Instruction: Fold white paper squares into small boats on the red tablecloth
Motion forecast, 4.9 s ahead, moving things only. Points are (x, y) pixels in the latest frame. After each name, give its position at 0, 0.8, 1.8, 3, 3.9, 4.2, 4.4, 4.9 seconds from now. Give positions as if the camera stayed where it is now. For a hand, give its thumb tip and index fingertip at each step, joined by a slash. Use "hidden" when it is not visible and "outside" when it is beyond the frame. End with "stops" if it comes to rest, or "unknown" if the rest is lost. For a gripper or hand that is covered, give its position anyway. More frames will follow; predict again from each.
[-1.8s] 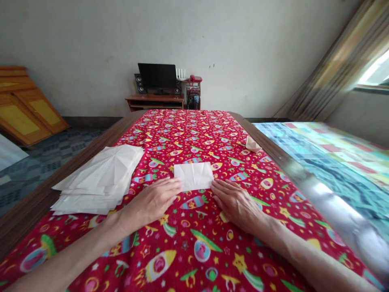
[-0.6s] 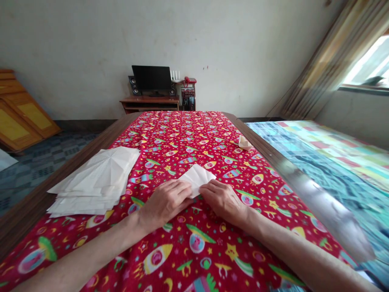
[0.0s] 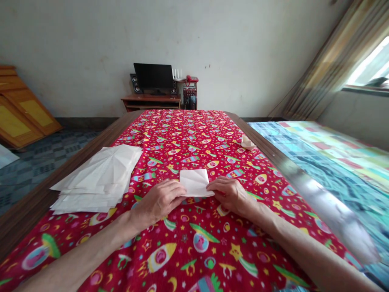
white folded paper: (194, 182) (194, 179) (195, 177) (194, 179) (195, 179) (203, 160) (199, 173) (196, 179)
left hand: (183, 196)/(187, 196) (182, 182)/(179, 163) (194, 195)/(201, 184) (180, 205)/(189, 191) (177, 195)/(186, 188) (174, 186)/(187, 174) (181, 189)/(191, 170) (191, 199)/(194, 199)
right hand: (214, 190)/(207, 193) (207, 180)/(209, 184) (208, 179)/(212, 185) (216, 205)/(205, 189) (207, 182)/(213, 188) (217, 168)/(219, 174) (209, 184)/(207, 188) (206, 195)/(204, 197)

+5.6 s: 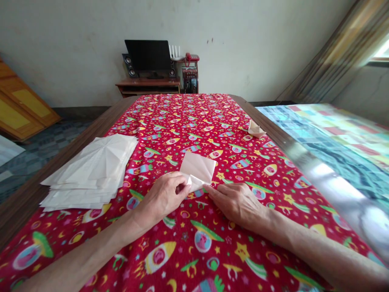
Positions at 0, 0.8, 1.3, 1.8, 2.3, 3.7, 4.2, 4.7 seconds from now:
white folded paper: (198, 170) (198, 171) (198, 171) (197, 170) (197, 170) (200, 177) (202, 181) (195, 178)
left hand: (189, 183)/(184, 193) (188, 184)/(181, 193) (189, 185)/(195, 183) (199, 198)/(206, 189) (187, 201)/(196, 192) (180, 179)/(193, 179) (176, 199)/(198, 193) (181, 201)/(200, 194)
right hand: (214, 197)/(207, 190) (214, 196)/(207, 190) (213, 195)/(209, 193) (213, 196)/(210, 195) (214, 194)/(210, 193) (219, 193)/(210, 189) (214, 202)/(208, 202) (203, 182)/(207, 187)

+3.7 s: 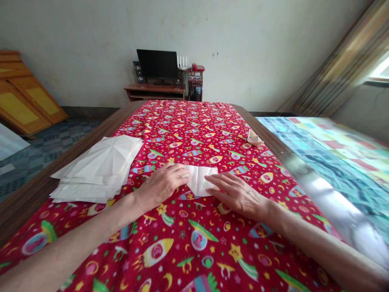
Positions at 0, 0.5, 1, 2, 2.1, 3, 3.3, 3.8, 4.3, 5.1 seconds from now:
left hand: (181, 181)/(193, 181) (176, 199)/(196, 195) (180, 201)/(198, 196) (182, 204)/(200, 198) (182, 205)/(200, 198) (185, 207)/(200, 201) (179, 206)/(200, 199) (181, 202)/(204, 194) (169, 207)/(196, 202) (196, 184)/(202, 163)
right hand: (216, 195)/(209, 192) (211, 203)/(206, 204) (202, 185)/(205, 189) (202, 184)/(205, 187) (202, 184)/(205, 187) (202, 209)/(189, 193) (211, 224)/(203, 195) (214, 208)/(206, 197) (215, 206)/(207, 196) (211, 186)/(215, 179)

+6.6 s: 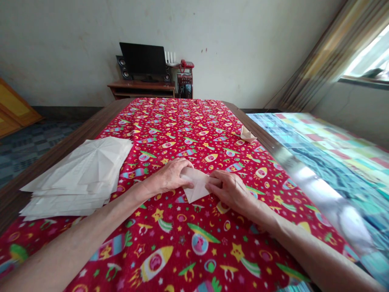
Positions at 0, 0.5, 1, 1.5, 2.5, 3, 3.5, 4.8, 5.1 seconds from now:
white folded paper: (197, 183) (196, 180) (196, 180) (196, 180) (195, 174) (194, 180) (194, 180) (196, 172) (195, 172)
left hand: (192, 182)/(192, 171) (188, 175)/(185, 174) (189, 175)/(187, 178) (176, 183)/(185, 181) (203, 206)/(207, 184) (178, 205)/(185, 185) (188, 178)/(188, 168) (184, 173)/(185, 177) (183, 180)/(185, 181)
right hand: (210, 185)/(213, 186) (208, 174)/(208, 175) (207, 175)/(207, 180) (214, 182)/(209, 182) (206, 206)/(200, 181) (216, 201)/(207, 183) (203, 178)/(207, 177) (208, 174)/(207, 178) (210, 178)/(207, 182)

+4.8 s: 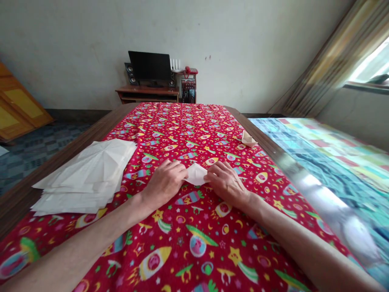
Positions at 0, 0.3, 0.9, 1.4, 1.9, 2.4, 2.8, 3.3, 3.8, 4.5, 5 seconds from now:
left hand: (184, 175)/(185, 179) (183, 182)/(185, 183) (183, 174)/(177, 180) (181, 174)/(176, 176) (193, 193)/(206, 183) (199, 199)/(203, 179) (199, 197)/(203, 178) (186, 195)/(187, 180) (176, 181)/(180, 179) (174, 181)/(183, 176) (174, 181)/(183, 176)
right hand: (208, 177)/(207, 181) (209, 181)/(206, 185) (209, 175)/(213, 181) (209, 175)/(213, 180) (209, 175)/(213, 180) (215, 175)/(209, 167) (209, 197)/(197, 186) (221, 194)/(207, 188) (200, 181)/(200, 178) (202, 180)/(202, 182) (201, 179)/(202, 181)

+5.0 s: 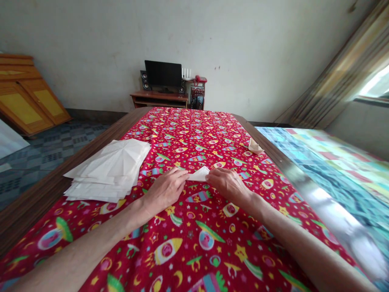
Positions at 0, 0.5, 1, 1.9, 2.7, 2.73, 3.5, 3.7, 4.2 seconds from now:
white folded paper: (200, 174) (198, 171) (199, 165) (202, 180) (201, 184) stops
left hand: (185, 180)/(193, 176) (188, 177)/(187, 158) (202, 170)/(201, 155) (194, 174)/(198, 178) (192, 183)/(199, 179) (192, 183)/(198, 180) (194, 187)/(195, 189) (195, 188)/(199, 191) (193, 183)/(192, 186)
right hand: (210, 181)/(210, 183) (207, 176)/(208, 179) (207, 174)/(208, 177) (211, 176)/(205, 173) (210, 184)/(203, 178) (210, 184)/(203, 178) (210, 184)/(207, 182) (213, 186)/(206, 180) (210, 185)/(209, 189)

